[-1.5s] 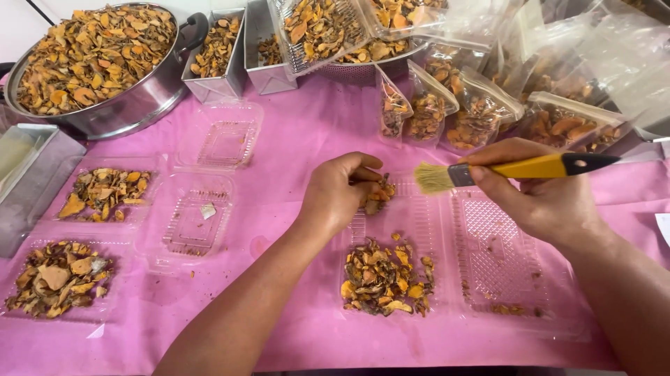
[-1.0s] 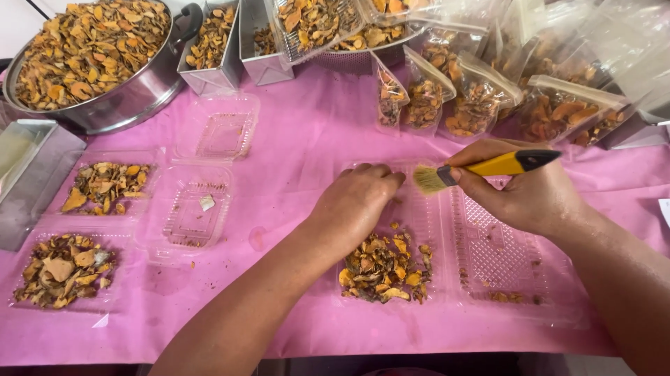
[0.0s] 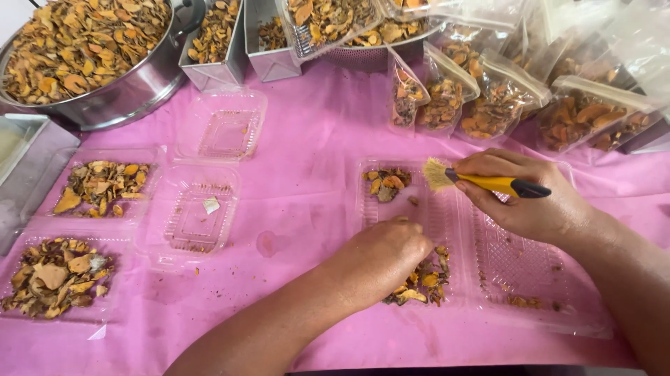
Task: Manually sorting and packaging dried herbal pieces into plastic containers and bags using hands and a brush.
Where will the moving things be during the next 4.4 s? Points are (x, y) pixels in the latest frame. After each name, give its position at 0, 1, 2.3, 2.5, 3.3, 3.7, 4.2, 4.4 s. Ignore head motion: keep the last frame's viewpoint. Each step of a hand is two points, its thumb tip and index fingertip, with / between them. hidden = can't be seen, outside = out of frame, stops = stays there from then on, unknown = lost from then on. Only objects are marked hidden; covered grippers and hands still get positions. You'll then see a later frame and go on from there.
yellow and black paintbrush: (485, 182) (530, 221) (501, 184) (498, 185) (487, 200) (487, 201) (495, 200) (497, 199)
pinch of dried herb pieces: hidden (409, 201) (403, 181) hidden hidden hidden hidden hidden
left hand: (409, 260)/(410, 267) (409, 206)/(413, 202) (386, 196)/(401, 191) (411, 252)/(440, 250) (400, 286)/(410, 300) (401, 286)/(398, 298) (384, 281)/(394, 295) (380, 269)/(391, 280)
right hand: (461, 187)/(455, 173) (491, 226)/(474, 212) (472, 187)/(465, 168) (469, 189)/(463, 170) (464, 206)/(455, 190) (463, 206)/(455, 192) (468, 205)/(458, 189) (469, 207)/(458, 188)

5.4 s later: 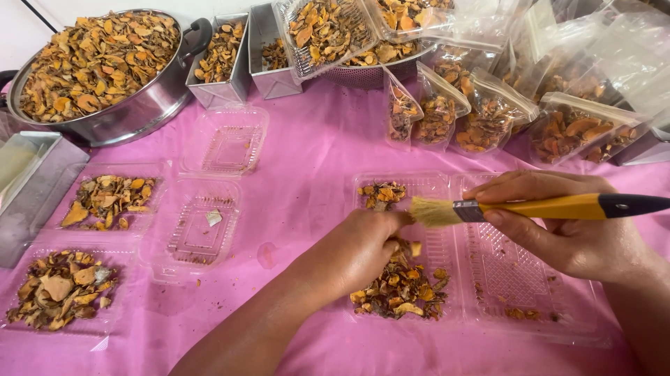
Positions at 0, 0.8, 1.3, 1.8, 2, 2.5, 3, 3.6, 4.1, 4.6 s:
yellow and black paintbrush: (532, 208) (546, 195) (537, 200) (497, 191) (493, 192) (489, 195) (486, 199) (535, 196) (541, 203) (516, 220)
pinch of dried herb pieces: hidden (407, 202) (405, 191) (396, 190) hidden hidden hidden hidden hidden hidden
pinch of dried herb pieces: hidden hidden hidden hidden hidden hidden hidden (395, 238) (404, 211) (397, 209)
left hand: (400, 246)/(418, 245) (403, 200)/(412, 178) (392, 185)/(395, 161) (394, 194)/(404, 167) (390, 202)/(405, 169) (392, 277)/(425, 280) (391, 292)/(399, 303) (402, 237)/(415, 231) (410, 217)/(411, 201) (404, 205)/(407, 193)
right hand: (496, 216)/(480, 193) (508, 198)/(499, 180) (494, 207)/(483, 187) (464, 195)/(460, 183) (462, 198)/(458, 182) (459, 201)/(456, 185) (456, 205)/(454, 187) (489, 197)/(481, 177) (500, 201)/(494, 182) (475, 230)/(461, 211)

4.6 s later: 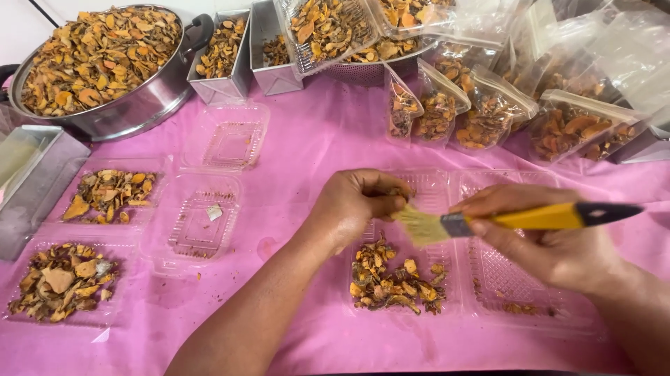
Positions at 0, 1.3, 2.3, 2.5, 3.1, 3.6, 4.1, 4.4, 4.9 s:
yellow and black paintbrush: (517, 220) (509, 182) (505, 187) (507, 188) (506, 192) (508, 198) (506, 242) (493, 244) (524, 226)
pinch of dried herb pieces: hidden hidden hidden hidden hidden (399, 260) (399, 244) stops
left hand: (406, 204)/(409, 191) (378, 288)/(419, 283) (385, 293)/(394, 304) (379, 292)/(390, 302) (398, 276)/(411, 268) (392, 256)/(403, 259) (394, 243)/(400, 244) (396, 241)/(399, 241) (392, 238)/(396, 232)
right hand: (476, 229)/(463, 210) (472, 188)/(465, 174) (471, 191)/(464, 177) (470, 193)/(464, 178) (468, 195)/(462, 180) (471, 205)/(464, 182) (468, 256)/(455, 247) (464, 253)/(448, 249) (482, 236)/(465, 216)

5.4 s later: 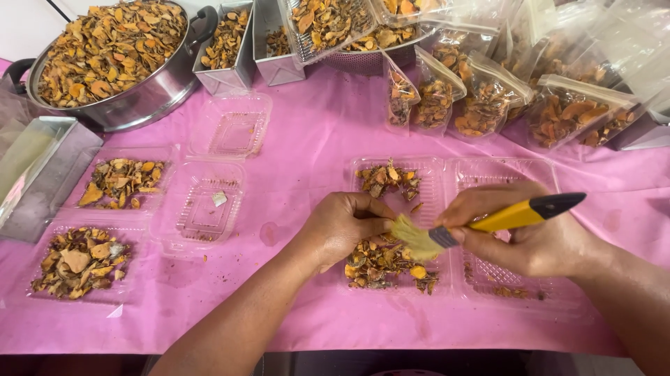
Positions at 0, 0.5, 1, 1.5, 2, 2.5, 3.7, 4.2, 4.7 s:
yellow and black paintbrush: (489, 222) (525, 215) (525, 191) (526, 171) (504, 182) (482, 199) (470, 211) (462, 218) (460, 219)
pinch of dried herb pieces: (392, 227) (388, 212) (387, 202) (404, 174) hidden hidden hidden hidden hidden
left hand: (393, 223)/(395, 219) (385, 208)/(388, 198) (382, 202)/(385, 191) (394, 166)/(393, 177) (376, 228)/(390, 226) (364, 258)/(390, 227) (380, 276)/(393, 281) (394, 294)/(403, 270) (363, 287)/(382, 291)
right hand: (455, 237)/(447, 233) (478, 217)/(467, 204) (488, 195)/(479, 187) (486, 169)/(481, 153) (466, 186)/(462, 174) (449, 206)/(440, 191) (441, 219)/(432, 202) (438, 225)/(426, 210) (435, 224)/(425, 212)

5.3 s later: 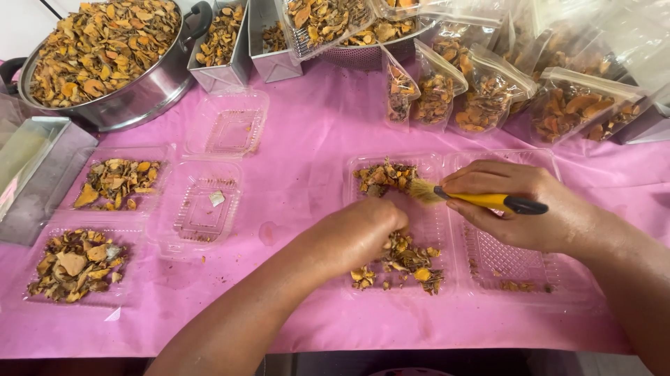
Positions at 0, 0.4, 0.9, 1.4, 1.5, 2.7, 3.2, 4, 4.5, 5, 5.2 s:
yellow and black paintbrush: (476, 198) (518, 185) (532, 181) (526, 168) (508, 189) (512, 164) (484, 184) (482, 190) stops
pinch of dried herb pieces: hidden (397, 220) (406, 199) (406, 194) (403, 193) (398, 173) hidden hidden hidden hidden hidden
left hand: (363, 249)/(383, 256) (395, 230)/(410, 219) (398, 199)/(405, 182) (401, 197)/(406, 182) (398, 194)/(403, 180) (406, 160)/(387, 170) (376, 239)/(392, 242) (410, 268)/(419, 273) (403, 274)/(416, 283) (387, 267)/(393, 262) (389, 263)/(398, 272)
right hand: (449, 209)/(440, 191) (479, 191)/(468, 169) (488, 192)/(478, 174) (482, 174)/(475, 160) (469, 198)/(459, 186) (472, 171)/(464, 162) (450, 192)/(448, 183) stops

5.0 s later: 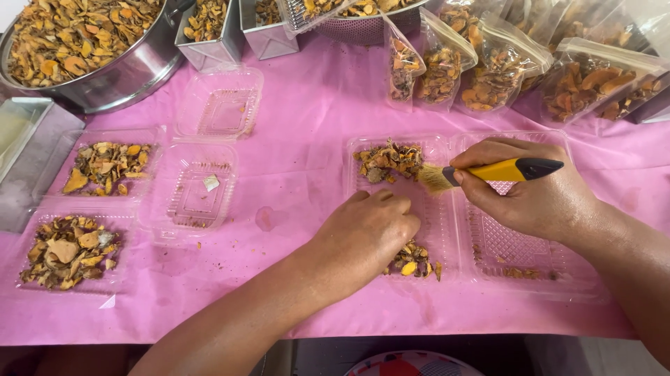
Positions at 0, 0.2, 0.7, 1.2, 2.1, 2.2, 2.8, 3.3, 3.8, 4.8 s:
yellow and black paintbrush: (489, 173) (487, 175) (490, 173) (535, 176) (538, 171) (520, 182) (538, 163) (524, 159) (501, 168) (492, 174)
pinch of dried herb pieces: hidden hidden hidden (395, 191) (400, 190) (398, 192) (405, 152) hidden hidden hidden
left hand: (388, 252)/(394, 247) (390, 248)/(400, 257) (387, 254)/(390, 260) (397, 200)/(399, 184) (398, 187)/(396, 182) (398, 189)/(396, 182) (411, 157)/(411, 142) (415, 151)/(400, 159) (382, 250)/(410, 224) (363, 257)/(378, 268)
right hand: (455, 175)/(455, 168) (455, 175)/(454, 168) (458, 175)/(457, 168) (484, 177)/(472, 157) (487, 173)/(478, 150) (475, 187)/(464, 172) (494, 179)/(481, 169) (479, 166)/(473, 161) (464, 177)/(461, 168) (462, 176)/(459, 172)

